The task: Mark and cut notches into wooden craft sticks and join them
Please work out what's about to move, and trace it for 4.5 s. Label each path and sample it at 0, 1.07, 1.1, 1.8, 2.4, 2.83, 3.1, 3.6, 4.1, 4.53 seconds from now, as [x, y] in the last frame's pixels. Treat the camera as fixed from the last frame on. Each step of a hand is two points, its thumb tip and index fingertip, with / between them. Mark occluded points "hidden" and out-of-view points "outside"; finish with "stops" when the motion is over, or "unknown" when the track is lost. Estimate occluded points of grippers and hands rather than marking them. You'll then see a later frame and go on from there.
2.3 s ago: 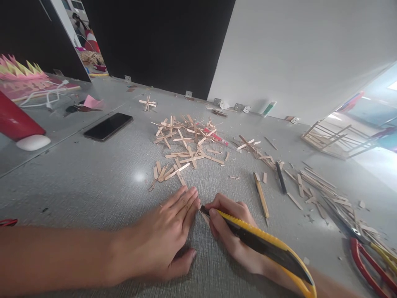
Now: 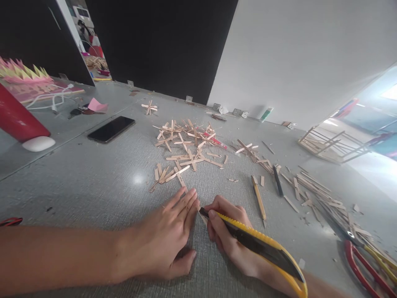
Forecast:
yellow and black utility knife: [256, 243] [254, 252] [255, 252] [255, 243] [255, 239] [252, 244] [254, 247] [267, 245] [247, 241] [230, 235]
notched wooden craft stick: [203, 217] [201, 215] [201, 216] [202, 217] [203, 217] [202, 217] [202, 217] [203, 219] [204, 223] [203, 205]
left hand: [198, 253]/[199, 206] [198, 254]/[198, 205] [198, 254]/[199, 205] [199, 253]/[198, 205] [198, 254]/[199, 206] [198, 254]/[198, 204] [198, 254]/[198, 205] [195, 254]/[199, 207] [189, 215]/[189, 224] [192, 184]/[189, 191]
right hand: [208, 209]/[212, 227] [205, 221]/[210, 228] [205, 221]/[211, 229] [208, 209]/[214, 229] [207, 208]/[211, 223] [206, 213]/[215, 229] [207, 214]/[215, 229] [217, 207]/[215, 221] [220, 200]/[213, 196] [212, 212]/[202, 202]

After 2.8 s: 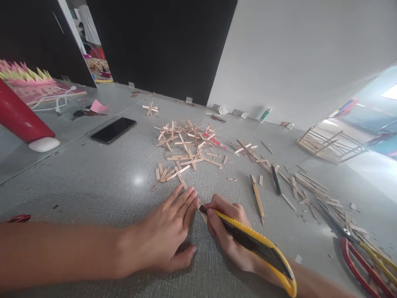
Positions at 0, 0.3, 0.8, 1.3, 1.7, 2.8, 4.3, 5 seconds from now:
yellow and black utility knife: [249, 239] [251, 241] [264, 239] [245, 237] [229, 231] [270, 228] [250, 243] [250, 240]
notched wooden craft stick: [202, 214] [202, 214] [203, 216] [204, 219] [202, 201] [197, 231] [197, 223] [197, 223]
left hand: [198, 249]/[198, 203] [198, 250]/[198, 203] [195, 250]/[199, 205] [190, 212]/[189, 221] [192, 181]/[190, 188] [179, 241]/[185, 242] [180, 227]/[196, 218] [181, 225]/[195, 220]
right hand: [205, 210]/[214, 225] [207, 211]/[214, 225] [216, 204]/[214, 218] [219, 198]/[213, 195] [212, 209]/[202, 200] [227, 202]/[208, 207] [206, 222]/[208, 233] [203, 221]/[206, 229]

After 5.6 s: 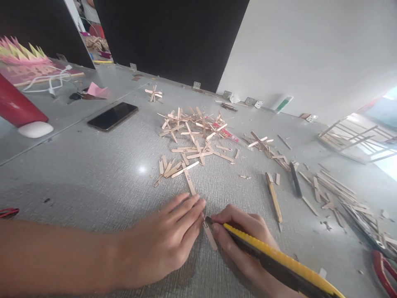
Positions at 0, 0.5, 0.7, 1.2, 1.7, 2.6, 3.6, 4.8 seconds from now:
yellow and black utility knife: [273, 259] [273, 255] [273, 256] [272, 262] [272, 271] [282, 264] [279, 265] [280, 267]
left hand: [189, 231]/[205, 218] [191, 236]/[204, 219] [190, 236]/[204, 218] [189, 237]/[204, 217] [188, 234]/[202, 216] [189, 239]/[203, 217] stops
right hand: [213, 224]/[216, 236] [214, 222]/[215, 234] [214, 222]/[216, 234] [214, 223]/[225, 243] [214, 228]/[229, 247] [214, 221]/[225, 240] stops

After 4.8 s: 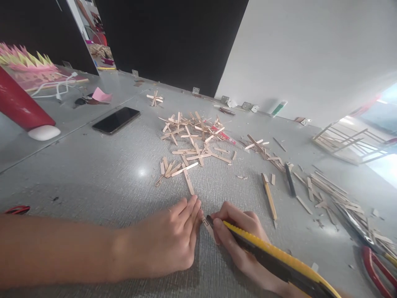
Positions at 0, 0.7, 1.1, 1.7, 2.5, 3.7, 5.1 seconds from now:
yellow and black utility knife: [272, 257] [270, 255] [267, 260] [275, 259] [266, 267] [275, 261] [271, 265]

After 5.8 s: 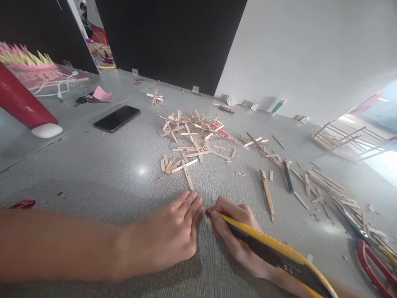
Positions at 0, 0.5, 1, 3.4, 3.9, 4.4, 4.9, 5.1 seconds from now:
yellow and black utility knife: [272, 248] [276, 244] [271, 251] [263, 176] stops
notched wooden craft stick: [207, 219] [207, 219] [207, 219] [213, 205] [200, 207] stops
yellow pencil: [267, 195] [267, 195] [267, 195] hidden [246, 179] [232, 198] [215, 204] [213, 208]
left hand: [190, 225]/[203, 210] [190, 226]/[202, 211] [190, 224]/[202, 210] [222, 205]/[206, 226] [199, 206]/[191, 215] [197, 208]/[186, 220] [194, 204]/[186, 219] [194, 204]/[186, 217]

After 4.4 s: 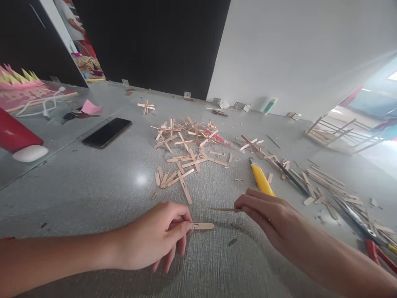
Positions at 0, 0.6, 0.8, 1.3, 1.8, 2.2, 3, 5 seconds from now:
notched wooden craft stick: [196, 226] [197, 226] [197, 226] [198, 224] [197, 224] [195, 223] [196, 217] [192, 217]
yellow pencil: [233, 210] [215, 220] [213, 224] [220, 228] [213, 225] [208, 223] [209, 215] [200, 216]
left hand: [196, 226]/[186, 242] [193, 222]/[185, 239] [193, 221]/[185, 238] [196, 221]/[185, 239] [196, 221]/[185, 239] [196, 218]/[186, 238] [197, 216]/[186, 233] [190, 217]/[178, 240]
right hand: [243, 210]/[238, 215] [229, 233]/[213, 224] [234, 233]/[210, 217] [238, 238]/[213, 218] [239, 233]/[212, 220] [236, 229]/[211, 222] [233, 212]/[218, 213] [218, 225]/[217, 246]

